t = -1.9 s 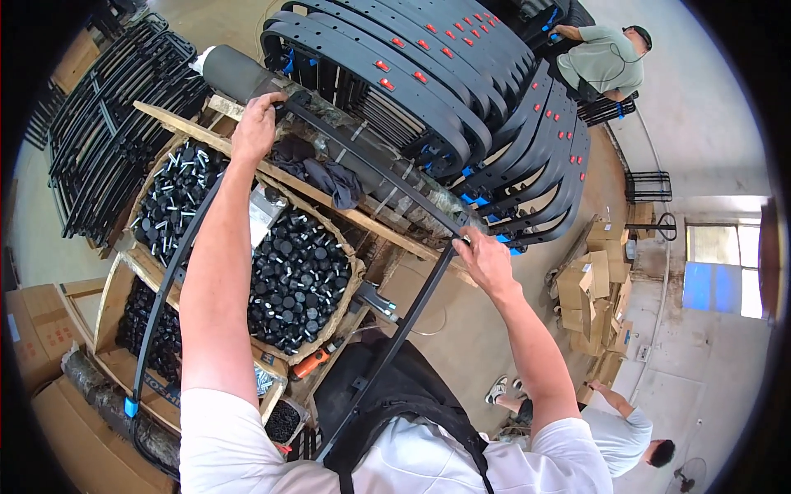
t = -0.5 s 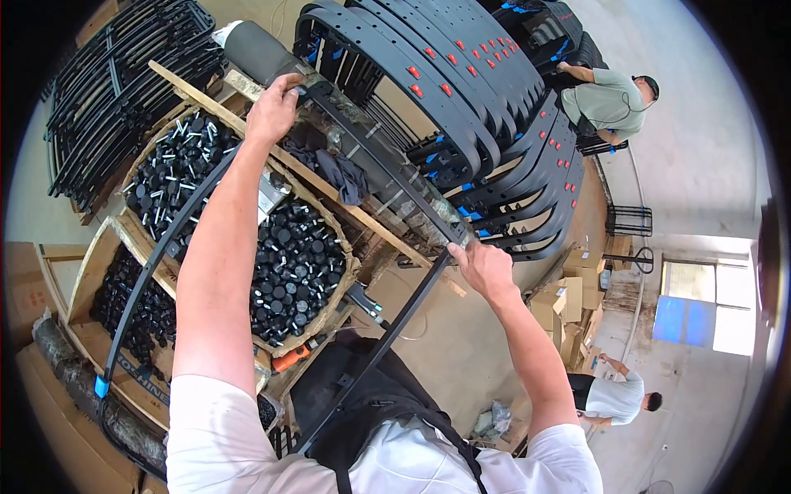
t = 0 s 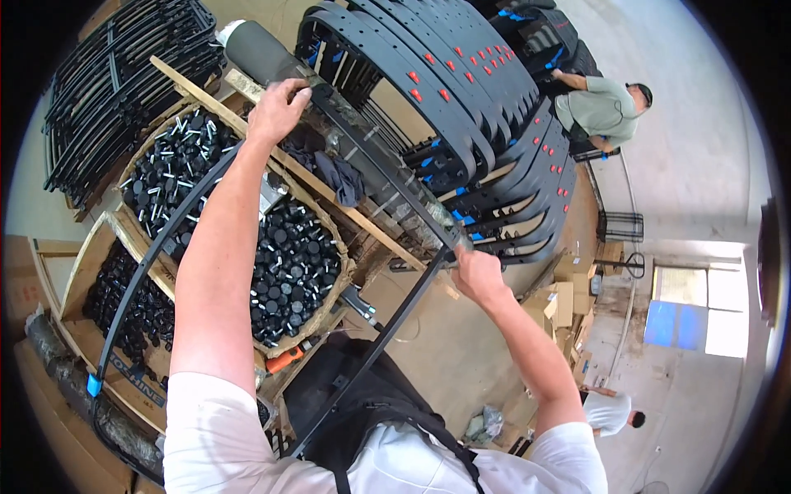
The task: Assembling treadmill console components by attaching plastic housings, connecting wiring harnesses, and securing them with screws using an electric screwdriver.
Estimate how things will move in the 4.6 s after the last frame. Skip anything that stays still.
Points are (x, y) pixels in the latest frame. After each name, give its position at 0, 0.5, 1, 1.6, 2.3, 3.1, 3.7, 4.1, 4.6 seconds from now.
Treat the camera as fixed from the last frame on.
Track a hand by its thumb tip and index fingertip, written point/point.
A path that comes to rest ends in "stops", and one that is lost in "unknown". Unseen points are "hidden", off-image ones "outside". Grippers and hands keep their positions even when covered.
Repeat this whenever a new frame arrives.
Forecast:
black tubular frame with blue clips: (274, 282) (275, 280) (256, 286) (256, 287) (235, 324) (228, 322) (236, 311) (228, 316) (205, 363)
black knob bolt: hidden hidden hidden hidden hidden hidden hidden (183, 142) (225, 291)
left hand: (296, 93)/(296, 82) (299, 98)/(297, 87) (315, 100)/(284, 73) (298, 95)/(273, 75) (313, 99)/(307, 90) (300, 100)/(298, 91) (213, 164)/(213, 142) (195, 144)/(194, 141) (214, 291)/(219, 282)
right hand: (462, 268)/(463, 265) (464, 275)/(463, 270) (438, 251)/(454, 261) (446, 247)/(462, 261) (446, 252)/(463, 250) (439, 254)/(457, 253) (441, 249)/(458, 257) (436, 246)/(456, 246) (227, 307)/(211, 287)

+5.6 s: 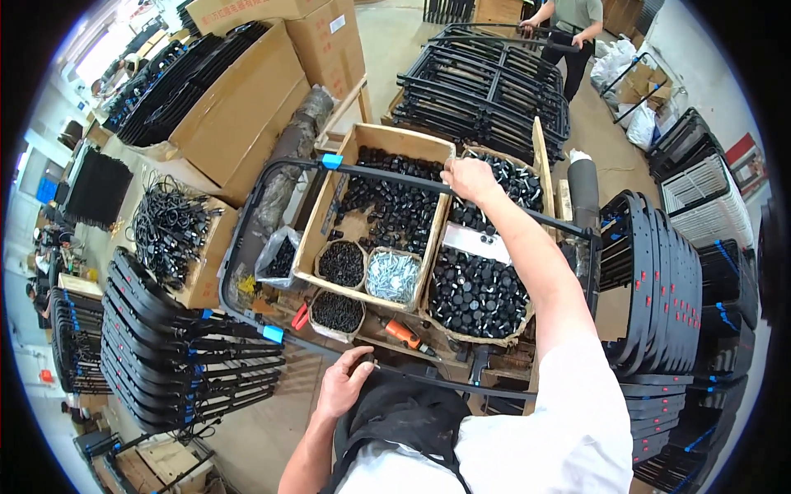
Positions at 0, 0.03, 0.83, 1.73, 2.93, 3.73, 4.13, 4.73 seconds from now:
black tubular frame with blue clips: (408, 278) (407, 281) (407, 290) (420, 278) (415, 280) (419, 272) (409, 279) (410, 254)
left hand: (369, 366)/(369, 351) (370, 368)/(370, 352) (405, 392)/(413, 376) (414, 372)/(421, 365) (424, 376)/(425, 355) (418, 379)/(427, 361) (415, 382)/(408, 367) (426, 370)/(420, 348)
right hand: (444, 177)/(454, 176) (443, 175)/(454, 175) (445, 167)/(453, 164) (467, 167)/(476, 162) (464, 164)/(478, 153) (459, 164)/(471, 156) (463, 167)/(478, 161) (458, 156)/(477, 154)

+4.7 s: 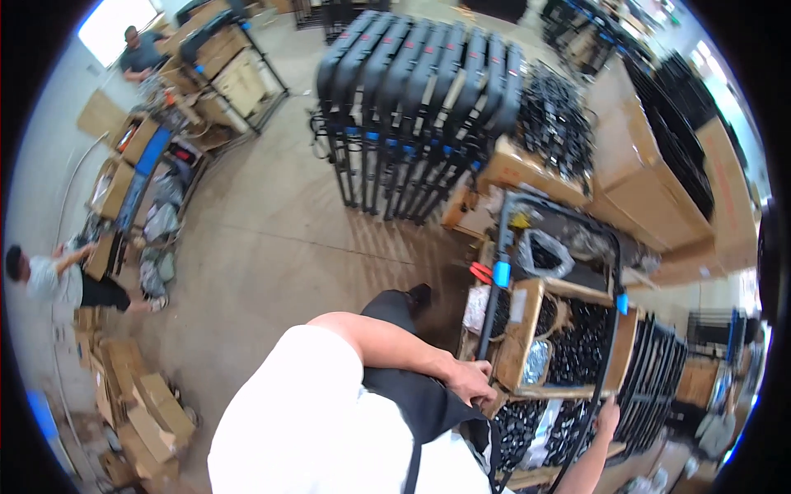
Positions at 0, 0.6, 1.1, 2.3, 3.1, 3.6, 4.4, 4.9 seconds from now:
black tubular frame with blue clips: (544, 370) (544, 366) (533, 386) (522, 375) (508, 379) (510, 385) (531, 369) (535, 372)
left hand: (468, 414)/(482, 402) (472, 410)/(475, 411) (456, 411)/(469, 414) (477, 387)/(516, 363) (493, 371)/(529, 350) (466, 401)/(513, 382) (453, 409)/(461, 399) (452, 413)/(463, 403)
right hand: (606, 390)/(604, 402) (605, 387)/(600, 398) (597, 399)/(603, 398) (601, 387)/(607, 395) (599, 391)/(604, 399) (603, 397)/(603, 398) (591, 397)/(605, 395) (592, 408)/(601, 404)

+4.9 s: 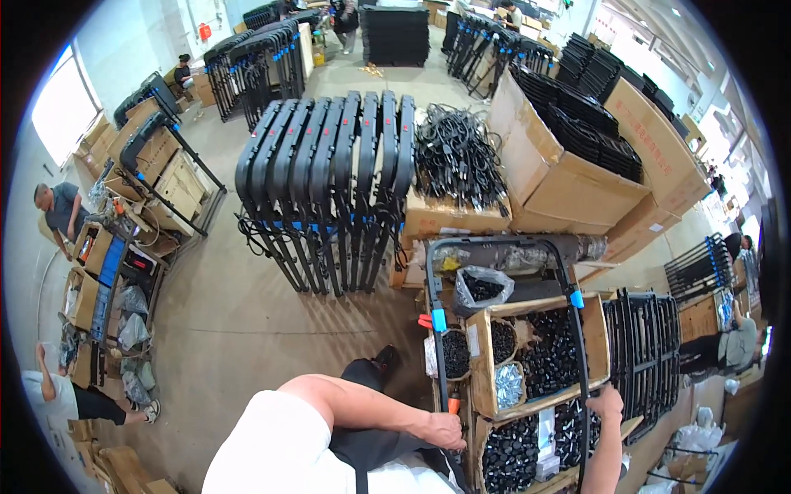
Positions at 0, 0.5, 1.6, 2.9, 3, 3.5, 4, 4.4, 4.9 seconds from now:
black tubular frame with blue clips: (517, 395) (509, 412) (509, 416) (511, 404) (516, 400) (512, 397) (513, 387) stops
black power cord: hidden hidden hidden hidden hidden hidden hidden (445, 124) (485, 58)
left hand: (443, 456)/(451, 444) (435, 455)/(441, 443) (433, 296)/(416, 271) (435, 296)/(428, 294) (439, 297)/(429, 294) (438, 294)/(422, 287) (448, 131)/(441, 132) (443, 126)/(438, 124) (480, 65)/(478, 72)
right hand: (591, 406)/(600, 399) (598, 412)/(598, 407) (599, 411)/(598, 409) (592, 412)/(598, 405) (593, 411)/(600, 405) (588, 394)/(596, 398) (551, 423)/(557, 423) (468, 451)/(472, 452) (491, 396)/(494, 396)

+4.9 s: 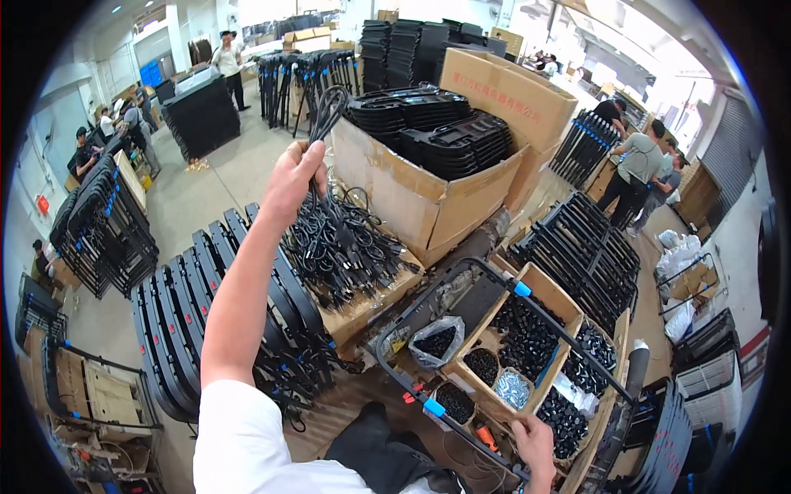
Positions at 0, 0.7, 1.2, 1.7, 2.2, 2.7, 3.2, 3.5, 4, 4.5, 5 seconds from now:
black power cord: (319, 136) (441, 431) (422, 447) (377, 449) (333, 469) (359, 491) (373, 453) (374, 425) (383, 400) (383, 397) (373, 396)
left hand: (318, 149)/(319, 158) (427, 456)/(428, 466) (422, 470)/(423, 485) (328, 465)/(322, 444) (295, 431)/(320, 431) (335, 477)/(351, 471) (370, 443)/(376, 449) (383, 412)/(388, 418) (396, 382)/(399, 387) (392, 382)/(395, 388) (390, 377)/(389, 385)
right hand: (518, 424)/(518, 418) (480, 359)/(467, 360) (491, 333)/(476, 340) (408, 393)/(390, 390) (342, 493)/(335, 485) outside (379, 439)/(368, 455) (380, 427)/(375, 431) (393, 394)/(384, 397) (393, 394)/(384, 397) (386, 390)/(377, 391)

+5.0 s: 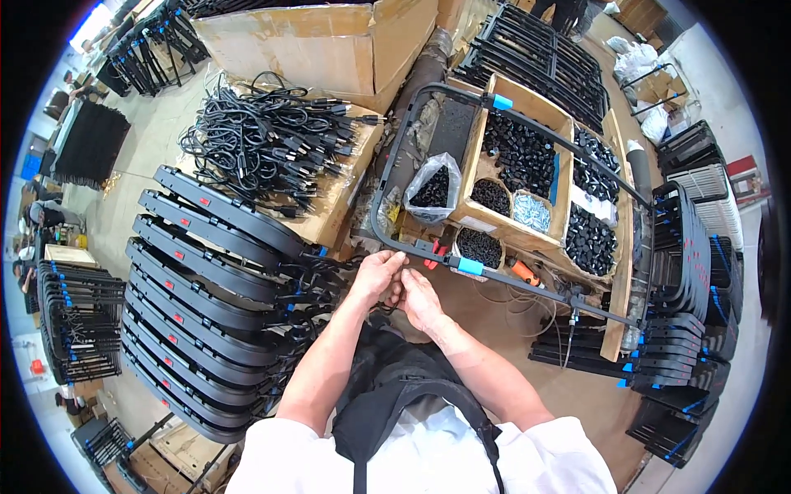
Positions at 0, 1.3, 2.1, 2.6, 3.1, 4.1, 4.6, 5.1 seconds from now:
black power cord: (395, 284) (394, 287) (397, 264) stops
left hand: (403, 254)/(406, 264) (393, 300)/(400, 311) (394, 286)/(398, 280) (397, 270)/(403, 270) stops
right hand: (404, 270)/(396, 276) (413, 237)/(423, 243) (446, 166)/(438, 174) (431, 193)/(428, 207) (431, 199)/(429, 197) (430, 189)/(429, 189) (428, 188)/(431, 186) (438, 192)/(439, 183)

